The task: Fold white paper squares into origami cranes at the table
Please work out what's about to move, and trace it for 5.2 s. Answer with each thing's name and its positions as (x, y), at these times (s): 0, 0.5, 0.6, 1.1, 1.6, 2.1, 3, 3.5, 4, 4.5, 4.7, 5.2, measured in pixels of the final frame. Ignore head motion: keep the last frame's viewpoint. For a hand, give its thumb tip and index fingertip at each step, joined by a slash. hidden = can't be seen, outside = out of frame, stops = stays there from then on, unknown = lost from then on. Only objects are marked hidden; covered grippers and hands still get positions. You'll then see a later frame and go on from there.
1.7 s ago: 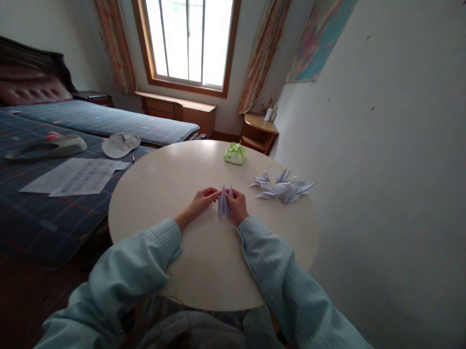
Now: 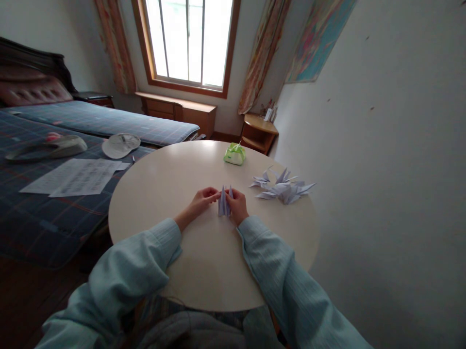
white origami paper crane: (224, 202) (223, 199) (220, 192) (218, 192) (217, 192) (219, 193) (218, 193) (224, 189) (219, 191) stops
left hand: (221, 195)/(219, 196) (221, 195)/(219, 195) (218, 191)/(216, 191) (212, 189)/(211, 189) (209, 189)/(208, 190) (207, 192)/(206, 193) (206, 191)/(206, 193) (218, 192)/(217, 192) (212, 190)/(215, 189) (214, 191)/(216, 191) stops
right hand: (222, 192)/(220, 193) (222, 191)/(221, 190) (222, 191)/(222, 189) (227, 191)/(227, 193) (228, 193)/(229, 192) (229, 194)/(229, 193) (229, 193)/(229, 193) (228, 191)/(227, 191) (228, 187)/(225, 191) (225, 190)/(224, 189) (226, 191)/(225, 191) (228, 189)/(230, 189)

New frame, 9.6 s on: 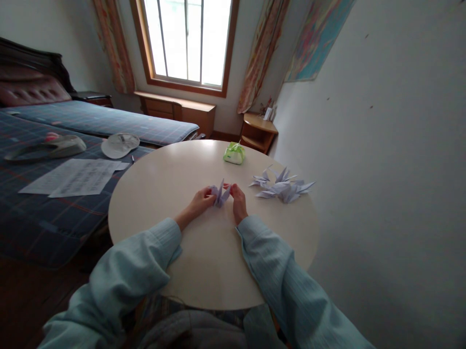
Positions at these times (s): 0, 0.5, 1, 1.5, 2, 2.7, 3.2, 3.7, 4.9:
right hand: (235, 184)/(224, 188) (233, 185)/(223, 191) (232, 184)/(221, 190) (235, 184)/(224, 187) (233, 184)/(223, 190) (236, 185)/(224, 190) (228, 191)/(224, 185) stops

